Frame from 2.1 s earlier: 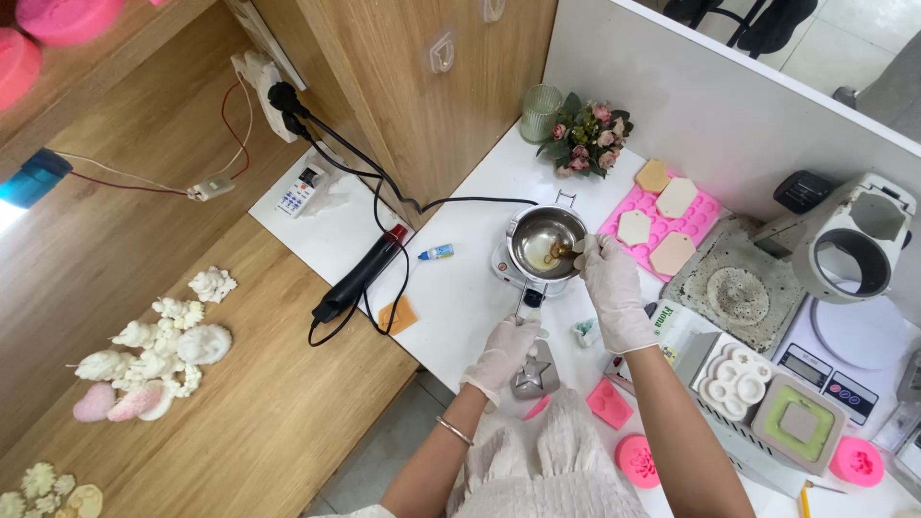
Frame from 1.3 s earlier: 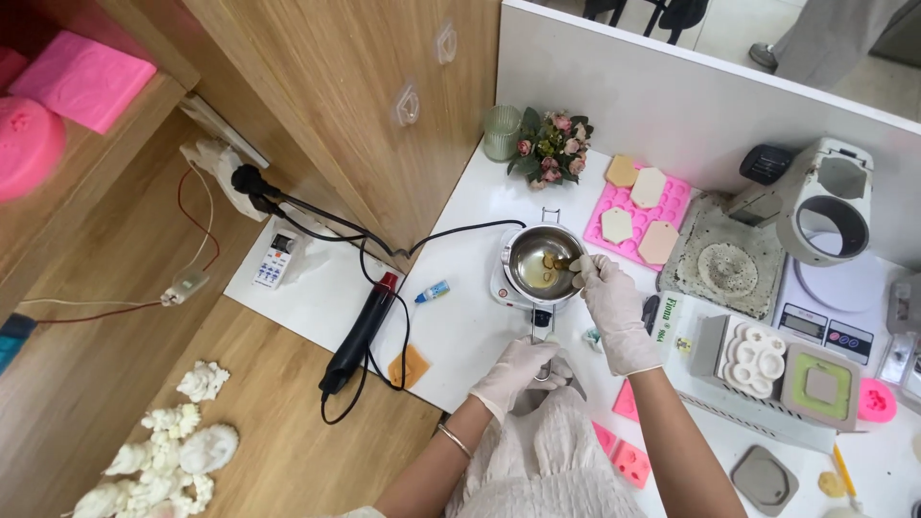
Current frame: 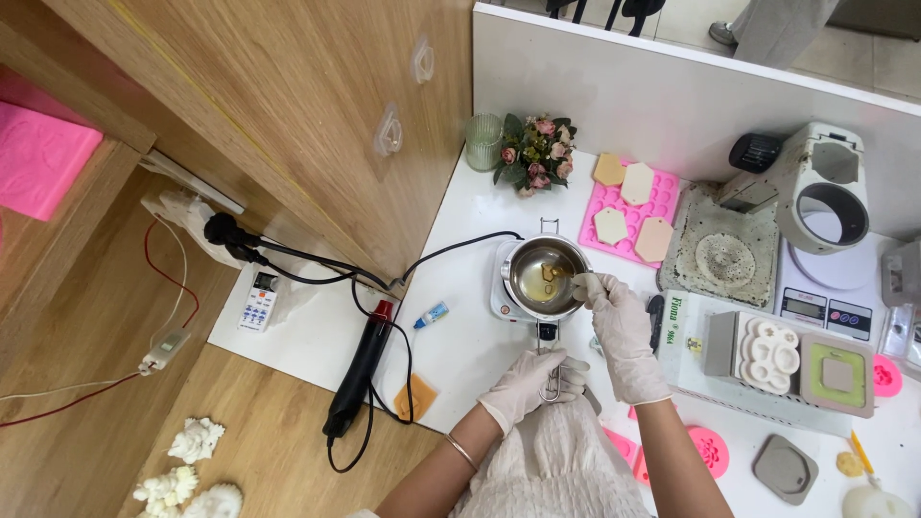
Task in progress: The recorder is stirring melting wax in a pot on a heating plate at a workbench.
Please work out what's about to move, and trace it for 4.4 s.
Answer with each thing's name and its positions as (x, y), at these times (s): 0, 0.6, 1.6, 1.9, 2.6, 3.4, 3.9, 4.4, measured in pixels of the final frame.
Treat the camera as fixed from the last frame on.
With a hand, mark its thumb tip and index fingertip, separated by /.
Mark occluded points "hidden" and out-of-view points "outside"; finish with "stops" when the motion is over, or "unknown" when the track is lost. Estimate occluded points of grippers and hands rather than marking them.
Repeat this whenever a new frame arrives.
right hand: (587, 278)/(579, 281) (584, 275)/(578, 281) (584, 273)/(575, 282) (581, 273)/(574, 282) (583, 271)/(575, 281) (613, 259)/(599, 268) (598, 268)/(588, 276) (589, 276)/(582, 284)

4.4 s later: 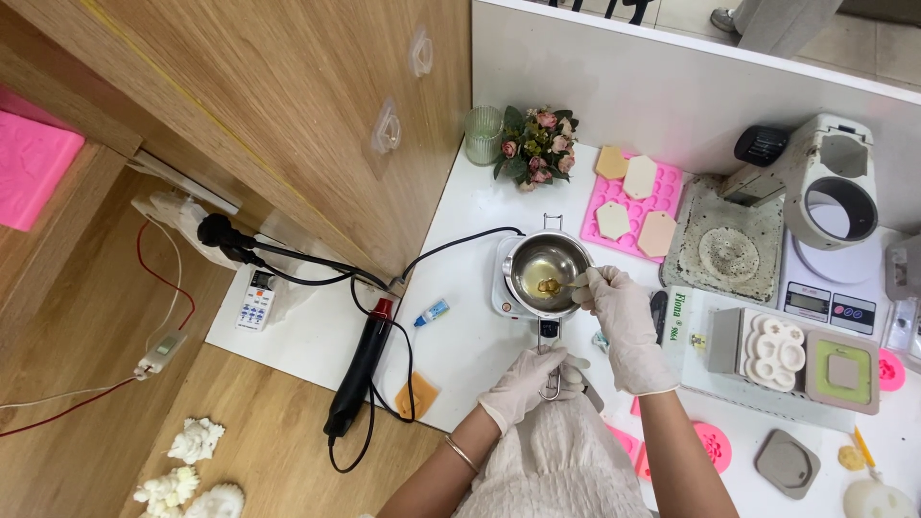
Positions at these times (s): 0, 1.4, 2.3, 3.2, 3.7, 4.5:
small gold spoon: (566, 286) (572, 282) (571, 280) (568, 291) (566, 291) (552, 266)

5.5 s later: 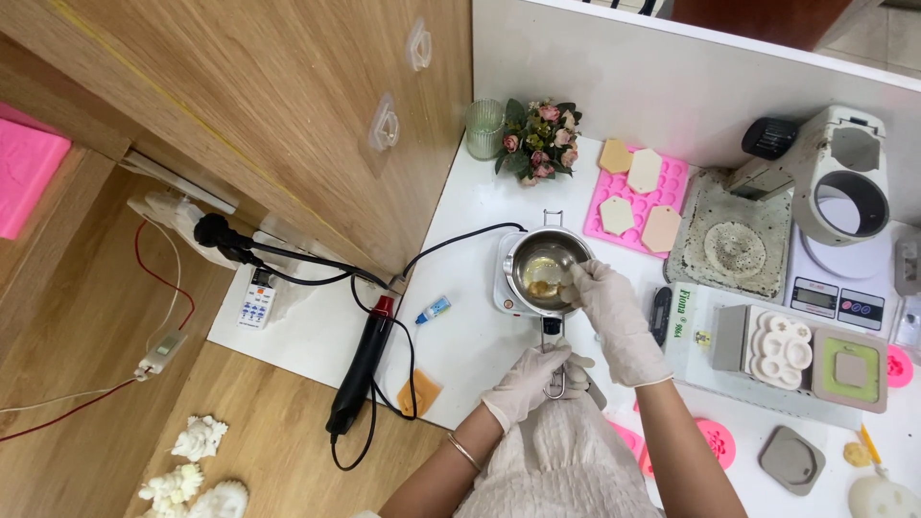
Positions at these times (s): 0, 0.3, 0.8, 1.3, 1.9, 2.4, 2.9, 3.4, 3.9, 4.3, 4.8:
small gold spoon: (560, 285) (573, 286) (561, 279) (578, 290) (575, 294) (573, 275) (578, 277) (575, 282) (577, 266) (576, 279) (575, 277)
right hand: (573, 268)/(567, 278) (590, 269)/(588, 278) (582, 267)/(574, 274) (598, 272)/(593, 281) (595, 274)/(588, 288) (602, 266)/(590, 277) (620, 269)/(605, 280) (610, 266)/(598, 279) (605, 264)/(594, 272) (590, 281)/(586, 285) (588, 281)/(588, 267)

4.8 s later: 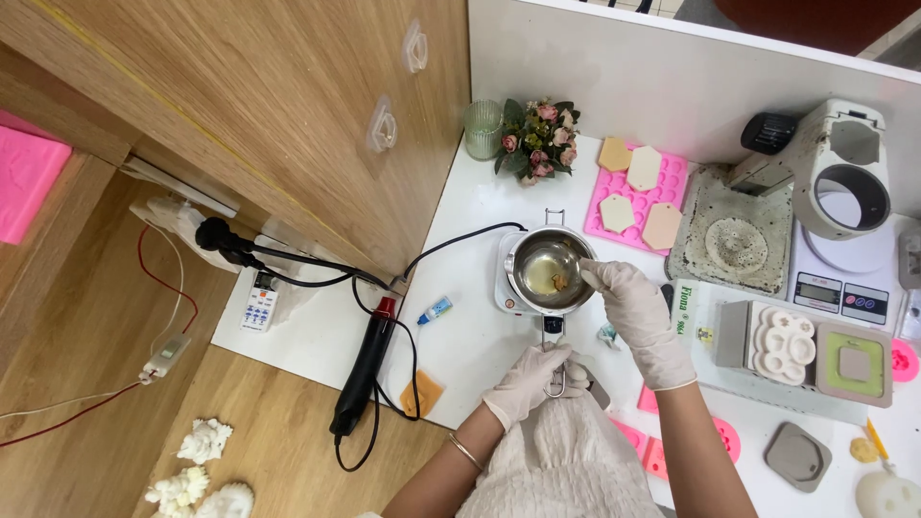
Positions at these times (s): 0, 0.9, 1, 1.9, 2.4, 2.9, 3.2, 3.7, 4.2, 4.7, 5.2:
right hand: (584, 279)/(584, 265) (596, 274)/(586, 280) (594, 274)/(583, 281) (600, 269)/(591, 273) (586, 276)/(584, 280) (589, 277)/(583, 284) (588, 281)/(585, 289) (592, 276)/(587, 285) (587, 278)/(586, 283) (595, 273)/(590, 281) (591, 276)/(584, 286)

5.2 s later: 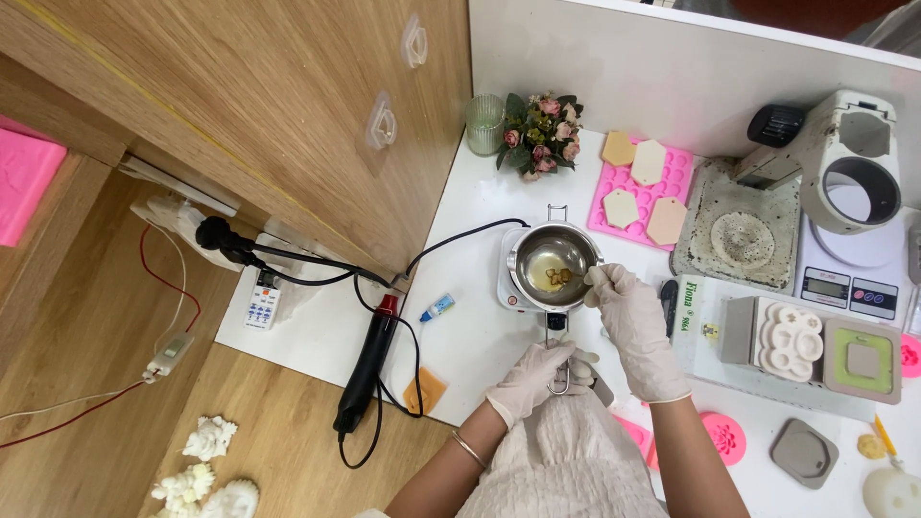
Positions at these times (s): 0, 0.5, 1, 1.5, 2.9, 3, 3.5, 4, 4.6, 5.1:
left hand: (573, 344)/(592, 359) (571, 344)/(589, 358) (571, 345)/(584, 356) (569, 344)/(578, 351) (558, 351)/(573, 361) (520, 339)/(555, 362) (564, 316)/(559, 320) (572, 314)/(566, 317) (571, 312)/(564, 312) (563, 311)/(554, 308)
right hand: (592, 274)/(586, 284) (582, 279)/(583, 283) (581, 288)/(579, 284) (594, 283)/(602, 276) (591, 303)/(598, 311) (586, 304)/(593, 310) (661, 348)/(653, 343) (661, 375)/(655, 368) (650, 383)/(650, 373) (642, 385)/(644, 374)

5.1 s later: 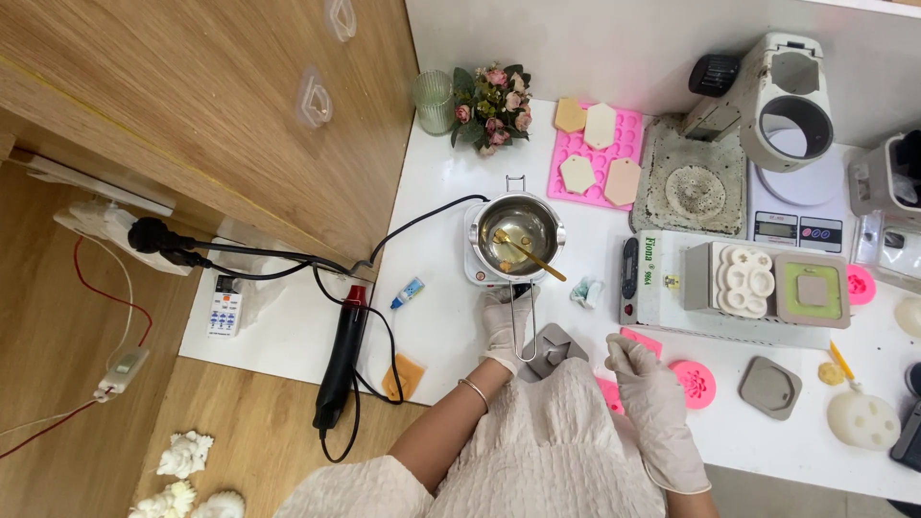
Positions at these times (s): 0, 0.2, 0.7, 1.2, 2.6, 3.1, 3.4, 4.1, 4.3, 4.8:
small gold spoon: (528, 253) (528, 253) (528, 253) (527, 241) (520, 259) (525, 249) (519, 260) (526, 254) (527, 260) (535, 271)
left hand: (533, 289)/(524, 287) (529, 288)/(523, 286) (533, 291)/(519, 287) (507, 312)/(522, 321) (537, 324)/(550, 323) (538, 321)/(554, 324) stops
right hand: (611, 352)/(614, 342) (611, 352)/(613, 342) (570, 308)/(574, 307) (548, 245)/(566, 259) (534, 244)/(540, 248) (535, 242)/(542, 239) (531, 254)/(536, 257) (532, 262)/(534, 254) (533, 271)/(536, 263) (545, 272)/(548, 265)

